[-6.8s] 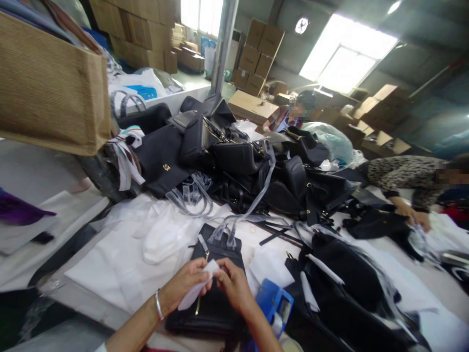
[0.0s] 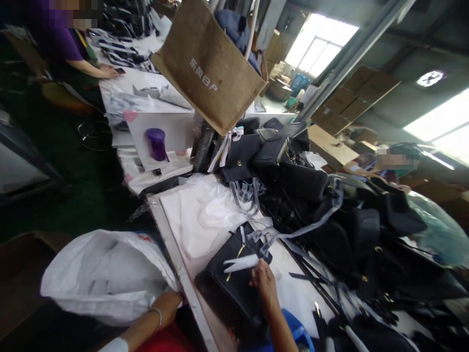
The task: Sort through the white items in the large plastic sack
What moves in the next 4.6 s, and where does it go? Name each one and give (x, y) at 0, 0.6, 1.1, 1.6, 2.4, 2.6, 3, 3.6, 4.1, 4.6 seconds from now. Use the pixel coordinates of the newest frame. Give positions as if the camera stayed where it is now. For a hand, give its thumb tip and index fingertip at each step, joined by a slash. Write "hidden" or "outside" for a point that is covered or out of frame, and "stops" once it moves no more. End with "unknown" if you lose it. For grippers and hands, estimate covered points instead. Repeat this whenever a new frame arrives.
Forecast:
white paper strips: (243, 263) (221, 246) hidden hidden hidden hidden hidden hidden hidden hidden
large white plastic sack: (108, 278) (106, 273) (103, 269) (94, 262) (99, 257) (99, 255) (101, 248) (107, 252) (110, 253) (114, 255)
clear tape strip: (139, 210) (139, 210) (139, 210) (139, 210) (128, 208) (132, 209) (141, 216) (142, 224) (146, 223) (148, 224)
right hand: (261, 262)/(254, 266) (174, 261)/(172, 250) (151, 236)/(143, 234) (143, 231)/(137, 229) (134, 205)/(131, 204) (138, 202)/(134, 205) (137, 209)/(134, 211) (139, 214)/(138, 216) (140, 211)/(137, 214) (142, 211)/(140, 214)

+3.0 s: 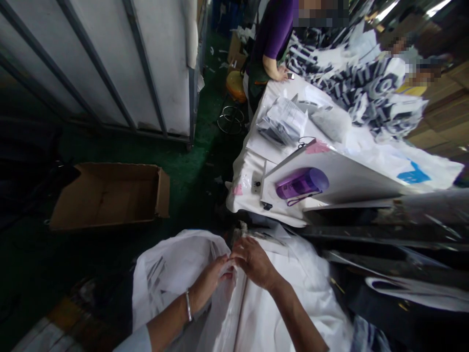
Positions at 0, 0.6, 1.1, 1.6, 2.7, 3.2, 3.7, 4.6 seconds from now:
large white plastic sack: (180, 286) (180, 290) (180, 291) (182, 293) (183, 298) (185, 301) (190, 303) (185, 297)
clear tape strip: (229, 264) (222, 271) (226, 272) (225, 272) hidden hidden hidden hidden
left hand: (229, 262)/(235, 260) (237, 264)/(232, 259) (234, 258)/(230, 261) (237, 251)/(233, 257) (231, 254)/(228, 265) (230, 256)/(231, 264) unknown
right hand: (234, 259)/(230, 260) (229, 262)/(227, 263) (233, 262)/(228, 261) (234, 261)/(230, 261) (227, 253)/(225, 252) (231, 256)/(226, 251) (231, 255)/(224, 250) (276, 297)/(271, 277)

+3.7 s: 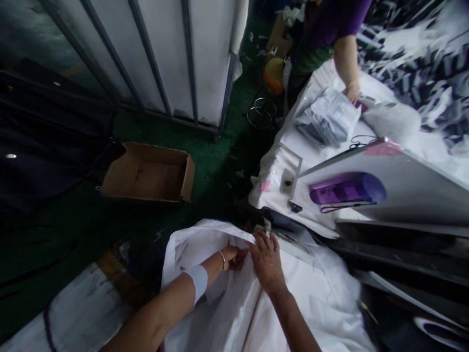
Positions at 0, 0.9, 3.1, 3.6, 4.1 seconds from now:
large white plastic sack: (209, 284) (205, 277) hidden (215, 232) (204, 265)
right hand: (252, 249)/(246, 243) (305, 304)/(299, 282) unknown

